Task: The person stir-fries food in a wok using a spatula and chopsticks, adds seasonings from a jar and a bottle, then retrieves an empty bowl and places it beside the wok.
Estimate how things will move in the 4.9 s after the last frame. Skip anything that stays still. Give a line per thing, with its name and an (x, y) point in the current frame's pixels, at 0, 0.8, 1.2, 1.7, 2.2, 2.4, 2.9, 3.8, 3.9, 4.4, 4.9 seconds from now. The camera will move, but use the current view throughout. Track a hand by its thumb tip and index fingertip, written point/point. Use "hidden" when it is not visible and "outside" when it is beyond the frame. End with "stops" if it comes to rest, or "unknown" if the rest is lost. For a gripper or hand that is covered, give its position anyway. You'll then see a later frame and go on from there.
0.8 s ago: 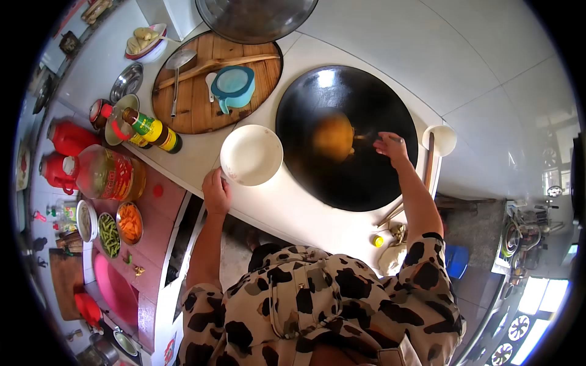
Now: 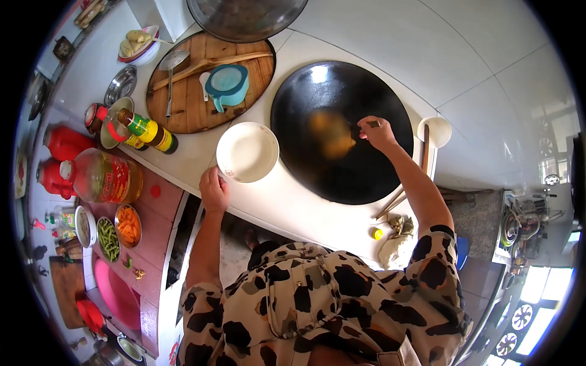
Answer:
metal spatula: (357, 134) (336, 116) (348, 128) (346, 130) (364, 139) (362, 126) (347, 110) (336, 151) (332, 159) (349, 231) (349, 231)
golden fried food chunks: (331, 134) (329, 142) (329, 142) (342, 143) (339, 136) (332, 132) (334, 135) (334, 132) (333, 133) stops
left hand: (220, 181)/(216, 166) (219, 182)/(214, 170) (222, 183)/(217, 173) (220, 180)/(216, 167) (221, 180)/(217, 166) (221, 180)/(217, 166) (221, 180)/(216, 167) (218, 182)/(214, 171) (218, 183)/(214, 172) (217, 183)/(213, 174) (208, 232)/(207, 222)
right hand: (362, 122)/(359, 125) (353, 130)/(350, 129) (357, 125)/(353, 125) (368, 117)/(366, 120) (382, 130)/(379, 131) (374, 126)/(371, 126) (364, 115)/(361, 115) (358, 142)/(357, 144) (353, 161)/(352, 161) (344, 234)/(341, 222) (282, 264)/(279, 252)

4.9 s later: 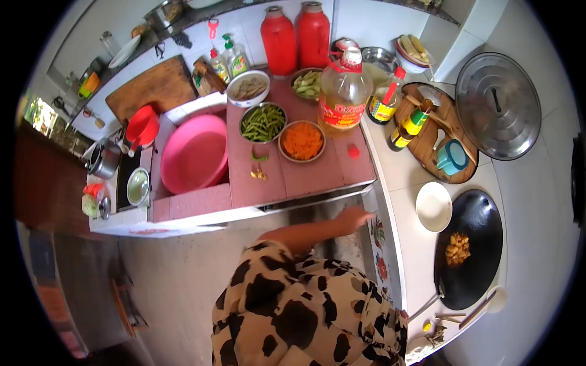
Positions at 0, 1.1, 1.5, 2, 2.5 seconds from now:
left hand: (363, 221)/(369, 216) (269, 115)/(273, 106) (303, 175)/(314, 171) (328, 223)/(338, 223) (400, 206)/(406, 199)
right hand: (373, 290)/(380, 281) (341, 253)/(342, 248) (321, 258)/(321, 254) (318, 279)/(322, 272) (350, 318)/(352, 311)

